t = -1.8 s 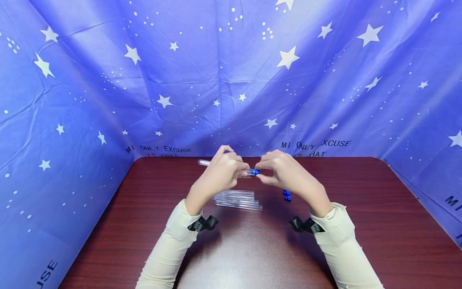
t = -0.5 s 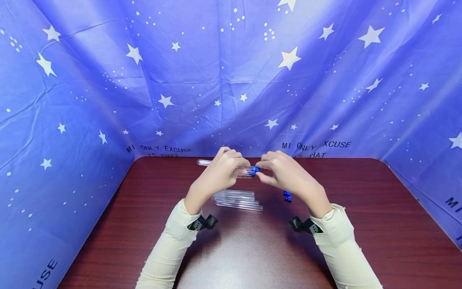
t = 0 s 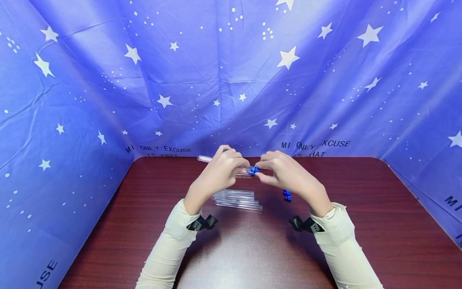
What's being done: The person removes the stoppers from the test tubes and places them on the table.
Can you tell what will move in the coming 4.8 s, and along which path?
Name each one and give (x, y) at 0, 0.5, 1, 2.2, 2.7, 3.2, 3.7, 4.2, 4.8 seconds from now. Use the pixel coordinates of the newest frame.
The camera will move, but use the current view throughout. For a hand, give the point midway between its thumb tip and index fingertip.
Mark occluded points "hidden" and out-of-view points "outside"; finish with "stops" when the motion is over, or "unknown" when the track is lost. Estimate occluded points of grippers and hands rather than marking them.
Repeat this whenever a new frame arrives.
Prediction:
blue stopper: (255, 169) (255, 170) (255, 169) (256, 167) (257, 166) (258, 163) (258, 157) (261, 160) (275, 181)
right hand: (264, 174) (262, 176) (261, 174) (263, 172) (263, 171) (265, 168) (265, 162) (269, 164) (285, 185)

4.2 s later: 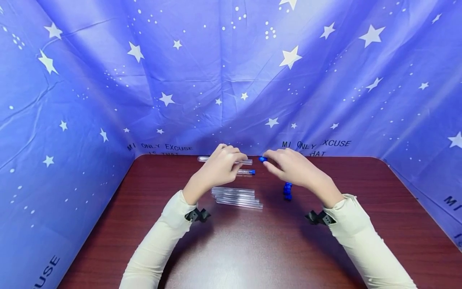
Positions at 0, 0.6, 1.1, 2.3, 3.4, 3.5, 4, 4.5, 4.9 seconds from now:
clear test tube: (225, 161) (226, 167) (227, 171) (229, 177) (233, 185) stops
blue stopper: (263, 159) (276, 180) (284, 192) (287, 184) stops
left hand: (250, 163) (248, 170) (248, 174) (247, 181) (251, 186) stops
right hand: (270, 163) (286, 184) (295, 195) (297, 202) stops

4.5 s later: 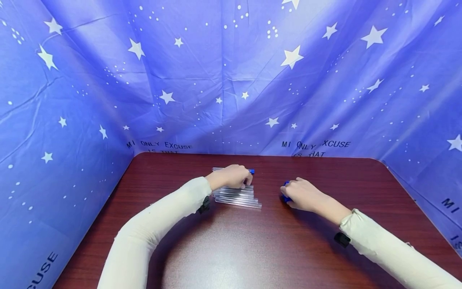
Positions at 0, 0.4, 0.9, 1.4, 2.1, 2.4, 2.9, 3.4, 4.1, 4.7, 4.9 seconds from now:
left hand: (252, 187) (252, 188) (253, 188) (253, 188) (253, 169) (249, 168) (245, 171) (243, 174) (244, 176) (245, 170) (248, 166)
right hand: (296, 201) (297, 201) (296, 201) (294, 200) (273, 173) (265, 169) (260, 172) (261, 177) (260, 178) (261, 174) (263, 170)

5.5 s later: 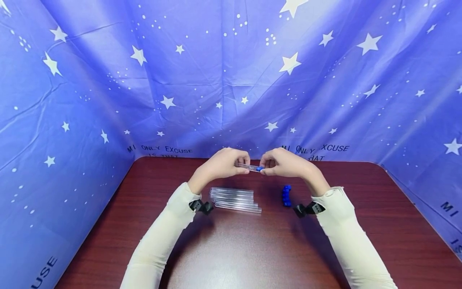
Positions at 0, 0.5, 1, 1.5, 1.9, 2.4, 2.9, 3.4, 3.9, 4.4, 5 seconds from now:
left hand: (254, 170) (256, 175) (259, 176) (262, 176) (260, 176) (259, 176) (258, 174) (256, 170) (259, 173) stops

